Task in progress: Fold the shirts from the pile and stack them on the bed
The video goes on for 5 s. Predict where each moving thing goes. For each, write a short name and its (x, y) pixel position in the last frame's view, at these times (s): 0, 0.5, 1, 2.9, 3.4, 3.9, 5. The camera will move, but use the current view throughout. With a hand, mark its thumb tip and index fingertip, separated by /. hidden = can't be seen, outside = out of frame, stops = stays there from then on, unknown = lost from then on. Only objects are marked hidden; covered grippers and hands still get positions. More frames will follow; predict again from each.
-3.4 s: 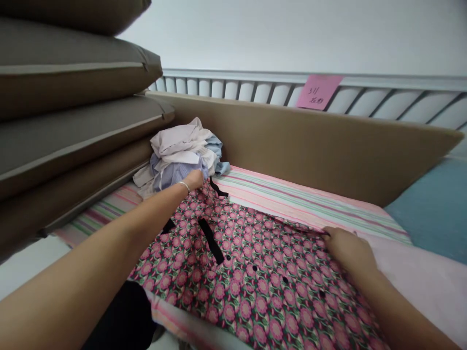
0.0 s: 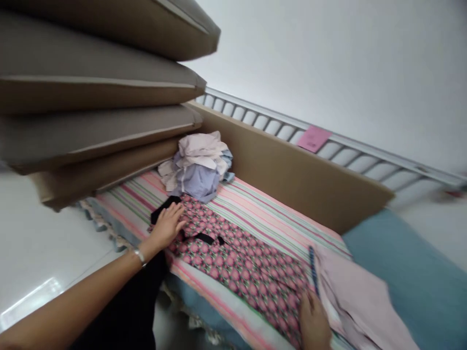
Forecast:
pink floral shirt with black trim: (237, 264) (237, 264) (237, 267) (204, 237) (203, 237) (208, 245) (210, 243)
left hand: (185, 221)/(186, 208) (190, 229)/(196, 227) (197, 217)/(201, 215) (224, 217)/(234, 226) (220, 224)/(216, 227) (225, 232)/(225, 226) (232, 308)/(231, 312)
right hand: (304, 296)/(302, 289) (311, 311)/(311, 305) (311, 308)/(309, 301) (231, 240)/(230, 238) (216, 247)/(219, 237) (239, 258)/(242, 251) (250, 233)/(250, 231)

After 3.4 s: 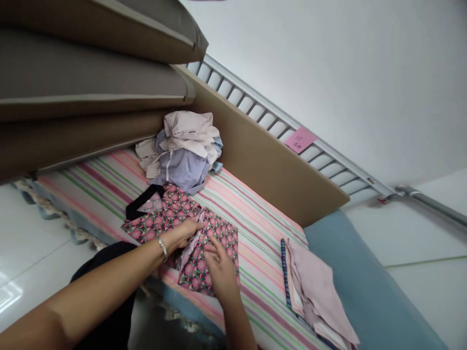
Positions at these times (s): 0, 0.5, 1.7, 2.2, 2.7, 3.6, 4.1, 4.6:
pink floral shirt with black trim: (191, 238) (196, 246) (200, 244) (196, 236) (170, 234) (169, 224) (199, 244) (230, 264)
left hand: (211, 223)/(205, 225) (217, 232)/(216, 225) (225, 322)/(223, 325) (208, 281)/(206, 283) (134, 226)/(137, 224) (121, 218)/(124, 212) (158, 228)/(157, 220) (224, 291)/(229, 271)
right hand: (207, 251)/(210, 238) (231, 263)/(232, 252) (242, 234)/(240, 231) (244, 211)/(243, 208) unknown

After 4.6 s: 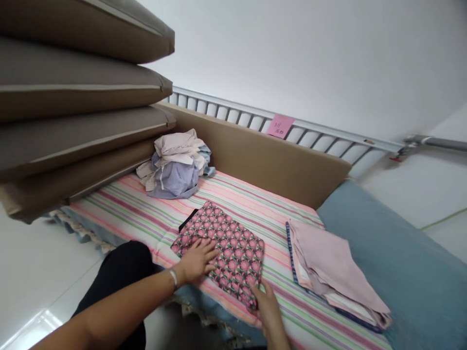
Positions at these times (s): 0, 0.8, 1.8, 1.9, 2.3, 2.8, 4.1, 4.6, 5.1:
pink floral shirt with black trim: (223, 248) (221, 250) (220, 249) (220, 250) (221, 253) (210, 243) (208, 239) stops
left hand: (215, 269)/(220, 252) (188, 237)/(181, 241) (184, 234)/(181, 238) (182, 236)/(178, 241) (175, 228)/(177, 224) (197, 212)/(199, 212) (209, 217)/(207, 210) (209, 211)/(213, 213) (213, 215)/(211, 202)
right hand: (255, 282)/(259, 278) (228, 291)/(232, 270) (237, 302)/(231, 282) (233, 305)/(229, 285) (240, 297)/(234, 287) (215, 210)/(217, 209) (221, 210)/(219, 210) (220, 210)/(221, 207) (215, 215)/(214, 218)

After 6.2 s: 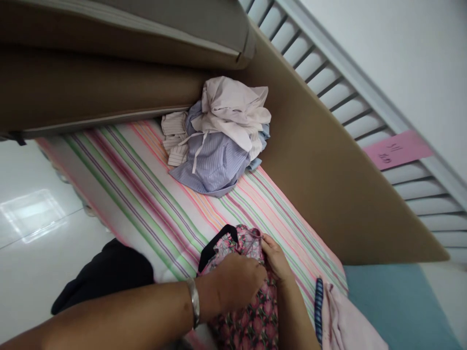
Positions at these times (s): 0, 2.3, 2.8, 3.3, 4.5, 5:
pink floral shirt with black trim: (244, 309) (234, 298) (253, 310) (246, 310) (245, 312) (241, 298)
left hand: (263, 278)/(260, 279) (228, 240)/(228, 232) (254, 289)/(261, 265) (232, 283)/(236, 256) (235, 247)/(235, 228) (210, 243)/(201, 242)
right hand: (259, 237)/(253, 236) (250, 230)/(250, 227) (233, 243)/(238, 227) outside outside/(267, 319) (299, 345)/(276, 322)

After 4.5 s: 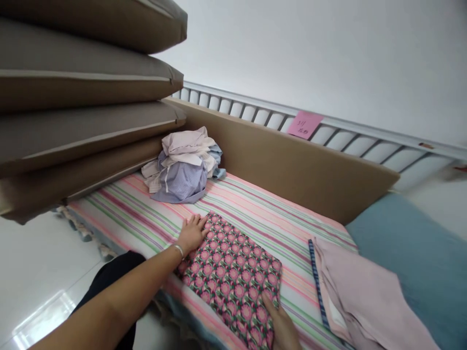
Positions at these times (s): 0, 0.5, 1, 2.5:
pink floral shirt with black trim: (230, 277) (222, 265) (239, 303) (399, 315)
left hand: (209, 230)/(208, 219) (191, 235)/(185, 238) (204, 255)/(196, 255) (375, 257)/(370, 245)
right hand: (264, 292)/(257, 284) (266, 278)/(255, 275) (318, 329)/(303, 311) outside

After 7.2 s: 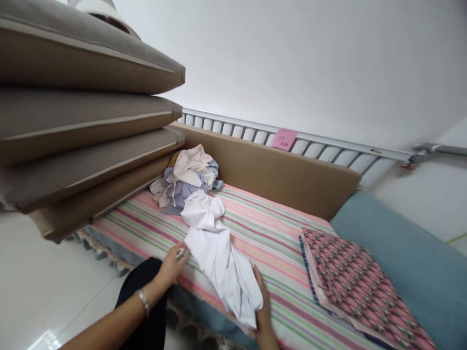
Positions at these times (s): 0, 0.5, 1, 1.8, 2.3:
white shirt: hidden (216, 249) (202, 274) (223, 300) (208, 282)
left hand: (186, 258)/(185, 246) (209, 251)/(204, 249) (191, 291)/(185, 290) (199, 309)/(199, 302) (211, 272)/(213, 263)

